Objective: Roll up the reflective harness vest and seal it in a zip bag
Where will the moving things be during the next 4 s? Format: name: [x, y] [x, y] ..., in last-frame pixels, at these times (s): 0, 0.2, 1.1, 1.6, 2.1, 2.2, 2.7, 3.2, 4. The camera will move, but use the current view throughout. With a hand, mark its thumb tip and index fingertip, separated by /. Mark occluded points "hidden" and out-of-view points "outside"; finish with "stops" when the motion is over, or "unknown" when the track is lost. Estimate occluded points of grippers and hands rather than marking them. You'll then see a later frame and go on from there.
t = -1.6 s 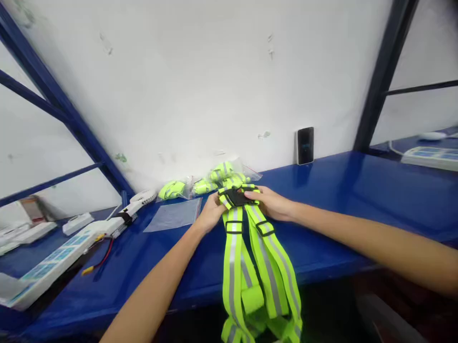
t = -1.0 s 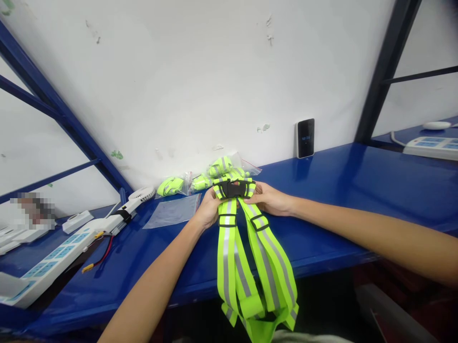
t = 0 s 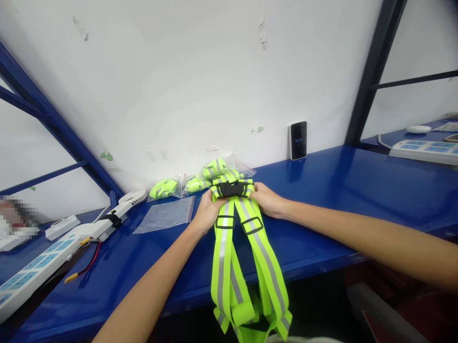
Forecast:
right hand: [236, 196]/[234, 193] [236, 195]/[233, 190] [242, 193]/[234, 184] [244, 193]/[234, 183] [240, 194]/[231, 186] [236, 199]/[230, 186] [234, 195]/[231, 192] [236, 191]/[232, 187] [236, 193]/[230, 182]

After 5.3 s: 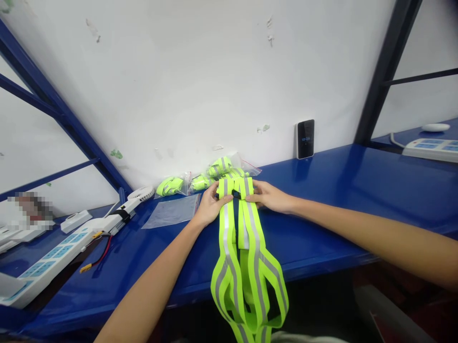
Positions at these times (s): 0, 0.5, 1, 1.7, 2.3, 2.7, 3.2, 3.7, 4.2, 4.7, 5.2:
neon yellow reflective harness vest: [246, 255] [248, 253] [251, 250] [253, 250] [252, 252] [249, 254] [252, 247] [251, 244] [249, 241] [249, 239] [242, 242]
right hand: [242, 198]/[235, 186] [243, 195]/[238, 184] [241, 198]/[236, 190] [241, 197]/[242, 172] [241, 198]/[237, 184] [239, 197]/[235, 183] [247, 186]/[242, 176] [244, 190]/[240, 174] [243, 196]/[241, 177] [245, 197]/[242, 175] [242, 196]/[234, 185]

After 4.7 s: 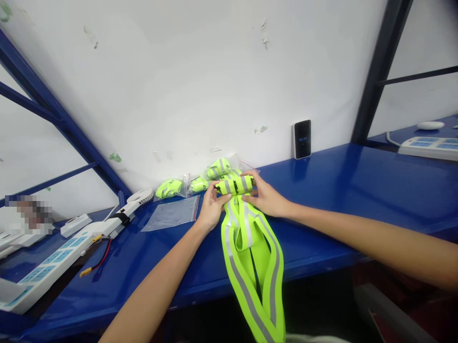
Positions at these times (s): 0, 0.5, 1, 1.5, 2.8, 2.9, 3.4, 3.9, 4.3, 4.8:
neon yellow reflective harness vest: [248, 240] [241, 243] [246, 237] [249, 231] [246, 237] [247, 237] [250, 237] [242, 208] stops
left hand: [232, 195]/[225, 185] [228, 196]/[223, 190] [223, 191]/[223, 179] [236, 196]/[233, 188] [236, 196]/[233, 186] [239, 199]/[235, 188] [233, 194]/[222, 170] [230, 187]/[228, 192] [237, 194]/[238, 196] [238, 192]/[230, 192]
right hand: [244, 198]/[240, 176] [240, 197]/[233, 186] [243, 202]/[234, 179] [241, 206]/[233, 172] [241, 201]/[232, 183] [242, 203]/[234, 184] [240, 196]/[235, 189] [247, 177]/[243, 173] [244, 182]/[239, 178] [241, 190]/[239, 170]

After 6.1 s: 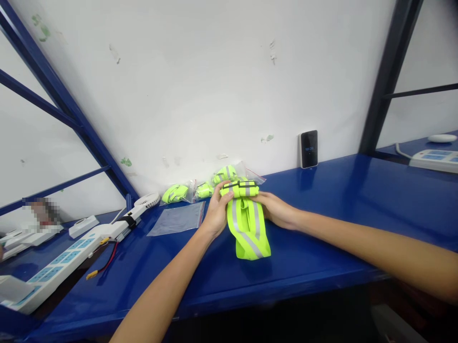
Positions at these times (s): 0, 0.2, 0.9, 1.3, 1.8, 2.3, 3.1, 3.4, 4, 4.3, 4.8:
neon yellow reflective harness vest: [245, 213] [247, 216] [247, 213] [254, 212] [251, 210] [241, 207] [249, 206] [252, 206] [245, 200] [240, 196] [244, 202]
left hand: [234, 192]/[230, 182] [236, 194]/[231, 184] [244, 199]/[234, 188] [248, 203]/[237, 190] [243, 207]/[228, 187] [230, 213]/[230, 186] [237, 205]/[238, 187] [255, 229]/[242, 187] [245, 211]/[246, 206] [235, 206]/[238, 202] [242, 209]/[238, 189]
right hand: [247, 197]/[241, 193] [246, 202]/[238, 201] [244, 203]/[238, 199] [246, 207]/[244, 201] [245, 209]/[244, 203] [245, 201]/[236, 198] [248, 207]/[242, 194] [251, 202]/[248, 184] [253, 200]/[244, 193] [248, 208]/[242, 194] [250, 200]/[243, 192]

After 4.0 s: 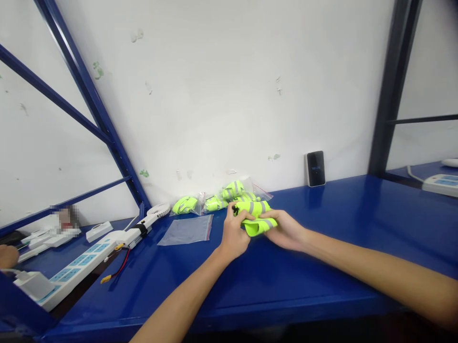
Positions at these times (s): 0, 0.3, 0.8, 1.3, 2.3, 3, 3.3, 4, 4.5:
neon yellow reflective harness vest: [254, 216] [249, 212] [253, 218] [257, 224] [259, 231] [259, 231] [259, 231] [248, 225] [253, 230]
left hand: [254, 227]/[255, 222] [244, 221]/[247, 218] [251, 225]/[248, 205] [262, 227]/[250, 202] [258, 226]/[256, 218] [263, 231]/[258, 218] [262, 230]/[257, 217] [253, 222]/[247, 212] [257, 230]/[249, 219]
right hand: [261, 216]/[253, 209] [257, 224]/[251, 210] [259, 217]/[252, 208] [260, 208]/[255, 206] [254, 222]/[262, 223] [260, 212]/[268, 222] [259, 212]/[262, 218] [256, 243]/[245, 214] [261, 247]/[259, 228]

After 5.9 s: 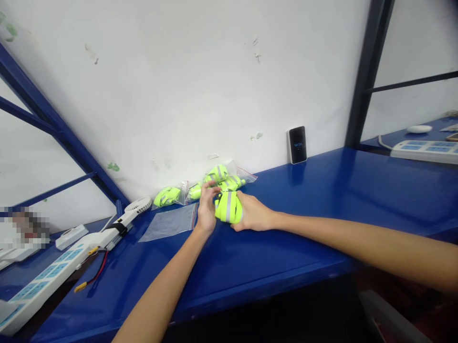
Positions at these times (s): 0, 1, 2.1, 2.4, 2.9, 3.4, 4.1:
neon yellow reflective harness vest: [229, 207] [233, 206] [238, 208] [239, 209] [235, 211] [234, 212] [242, 216]
clear plastic zip bag: [170, 222] [170, 222] [187, 222] [189, 223] [196, 224] [194, 219] [207, 225]
left hand: [208, 187]/[212, 182] [224, 207]/[224, 188] [216, 228]/[212, 197] [220, 228]/[215, 198] [230, 236]/[225, 192] [238, 233]/[240, 195] [242, 233]/[244, 195]
right hand: [233, 228]/[230, 203] [242, 223]/[231, 196] [245, 227]/[238, 197] [246, 226]/[238, 200] [245, 228]/[232, 201] [238, 231]/[225, 205] [242, 211]/[232, 211]

